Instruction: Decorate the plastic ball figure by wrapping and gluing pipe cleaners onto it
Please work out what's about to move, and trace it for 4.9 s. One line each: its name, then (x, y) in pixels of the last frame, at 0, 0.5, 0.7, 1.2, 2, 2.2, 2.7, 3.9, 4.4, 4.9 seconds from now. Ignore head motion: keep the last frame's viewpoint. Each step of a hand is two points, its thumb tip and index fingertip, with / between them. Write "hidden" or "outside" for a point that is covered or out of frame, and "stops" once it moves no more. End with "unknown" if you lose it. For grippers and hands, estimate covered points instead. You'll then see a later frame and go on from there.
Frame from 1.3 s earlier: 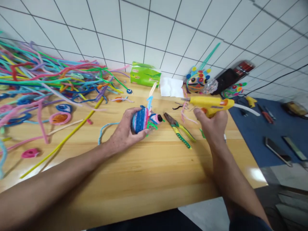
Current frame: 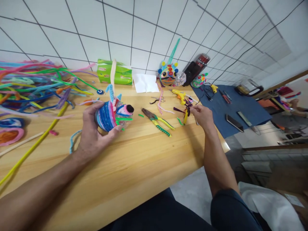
ball figure wrapped in pipe cleaners: (112, 116) (114, 118) (115, 118) (100, 106) (88, 96) (88, 97) (87, 96) (118, 119) (123, 124) (123, 123)
small metal scissors: (158, 99) (158, 99) (158, 99) (158, 99) (158, 99) (158, 99) (158, 99) (158, 99) (158, 99) (164, 94)
left hand: (123, 128)/(102, 104) (124, 130)/(106, 108) (124, 129)/(107, 107) (111, 117)/(85, 95) (99, 110)/(63, 83) (99, 112)/(64, 84) (96, 112)/(64, 84) (125, 129)/(111, 109) (130, 132)/(119, 113) (129, 130)/(118, 111)
right hand: (191, 109)/(190, 110) (181, 99)/(183, 101) (181, 99)/(183, 99) (180, 101)/(183, 98) (179, 101)/(181, 100) (183, 100)/(184, 99) (197, 116)/(197, 118) (157, 131)/(160, 126) (162, 129)/(164, 126) (155, 96)/(154, 99)

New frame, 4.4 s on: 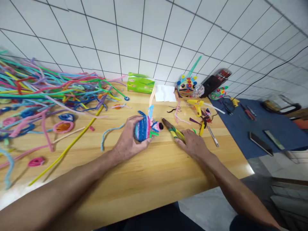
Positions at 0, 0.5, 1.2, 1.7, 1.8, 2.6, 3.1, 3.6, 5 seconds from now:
ball figure wrapped in pipe cleaners: (146, 128) (146, 127) (145, 126) (144, 126) (145, 127) (143, 122) stops
small metal scissors: (176, 108) (182, 105) (194, 98) (183, 100) (182, 102) (154, 130) stops
bent light pink pipe cleaner: (177, 110) (177, 110) (183, 99) (178, 99) (178, 101) (169, 111) stops
left hand: (150, 137)/(145, 119) (150, 135)/(143, 117) (148, 134)/(142, 116) (148, 134)/(142, 116) (148, 134)/(141, 116) (148, 131)/(140, 113) stops
right hand: (178, 138)/(179, 135) (172, 105)/(171, 108) (204, 90)/(202, 91) (189, 86)/(187, 92) (189, 87)/(186, 94) (155, 131)/(151, 131) stops

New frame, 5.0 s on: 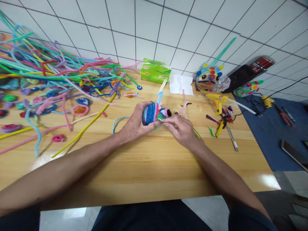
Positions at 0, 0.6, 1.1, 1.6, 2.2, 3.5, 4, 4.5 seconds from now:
small metal scissors: (165, 123) (164, 123) (164, 120) (164, 121) (196, 102) (194, 104) stops
right hand: (165, 123)/(160, 123) (164, 123)/(160, 123) (164, 122)/(161, 122) (164, 122)/(159, 122) (193, 102)/(191, 99) (163, 122)/(157, 121) (164, 123)/(153, 119) (161, 125)/(151, 116)

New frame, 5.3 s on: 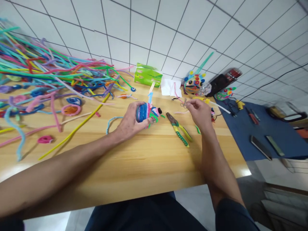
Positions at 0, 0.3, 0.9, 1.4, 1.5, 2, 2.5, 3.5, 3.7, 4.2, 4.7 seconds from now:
small metal scissors: (184, 104) (184, 104) (183, 101) (182, 101) (185, 103) (164, 106) (184, 91) (194, 79) (177, 101) (180, 134) (212, 150)
right hand: (185, 104)/(183, 106) (187, 106)/(187, 108) (182, 102)/(187, 104) (184, 102)/(185, 104) (189, 99)/(186, 101) (167, 110)/(167, 109) (186, 85)/(183, 94) (192, 65)/(197, 71) (175, 92)/(181, 97) (182, 127)/(185, 133) (210, 144)/(215, 150)

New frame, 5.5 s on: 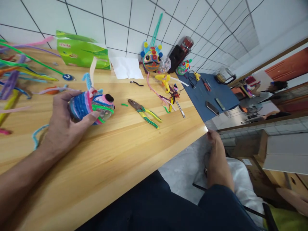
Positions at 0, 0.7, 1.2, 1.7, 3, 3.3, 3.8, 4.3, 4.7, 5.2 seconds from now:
small metal scissors: (171, 128) (158, 134) (110, 109) (109, 108) (109, 107) (108, 108) stops
left hand: (106, 116)/(84, 94) (102, 115)/(85, 95) (100, 110)/(83, 92) (101, 111)/(83, 92) (101, 111)/(84, 92) (103, 113)/(84, 91) (105, 116)/(84, 91) (100, 111)/(83, 93) stops
right hand: (207, 121)/(207, 120) (151, 122)/(150, 126) (106, 109)/(96, 110) (106, 108)/(98, 108) (108, 109)/(96, 108) (107, 108)/(97, 108) (109, 108)/(97, 107) (109, 109)/(98, 109) (108, 110)/(98, 109) (107, 110)/(95, 108)

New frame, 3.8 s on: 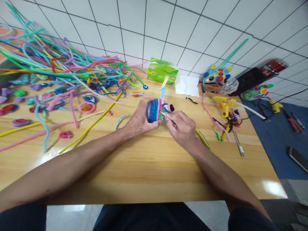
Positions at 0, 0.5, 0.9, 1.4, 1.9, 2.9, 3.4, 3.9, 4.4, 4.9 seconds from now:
ball figure wrapped in pipe cleaners: (157, 110) (156, 110) (156, 110) (157, 110) (155, 112) (156, 111) (155, 107) (158, 108) (162, 107) (167, 107)
small metal scissors: (168, 118) (166, 118) (168, 119) (167, 119) (165, 118) (166, 107) (179, 110) (194, 113) stops
left hand: (161, 122)/(155, 100) (161, 118)/(154, 101) (160, 117)/(153, 100) (160, 117)/(153, 101) (158, 113)/(153, 101) (159, 113)/(155, 102) (155, 104)/(150, 97) (155, 113)/(149, 96) (158, 116)/(154, 95) (152, 107)/(152, 93)
right hand: (168, 117)/(160, 114) (167, 119)/(160, 116) (167, 119)/(161, 116) (167, 119)/(160, 115) (166, 120)/(159, 118) (163, 111)/(161, 113) (178, 104)/(182, 98) (149, 123)/(172, 95) (154, 120)/(174, 95) (161, 116)/(175, 95)

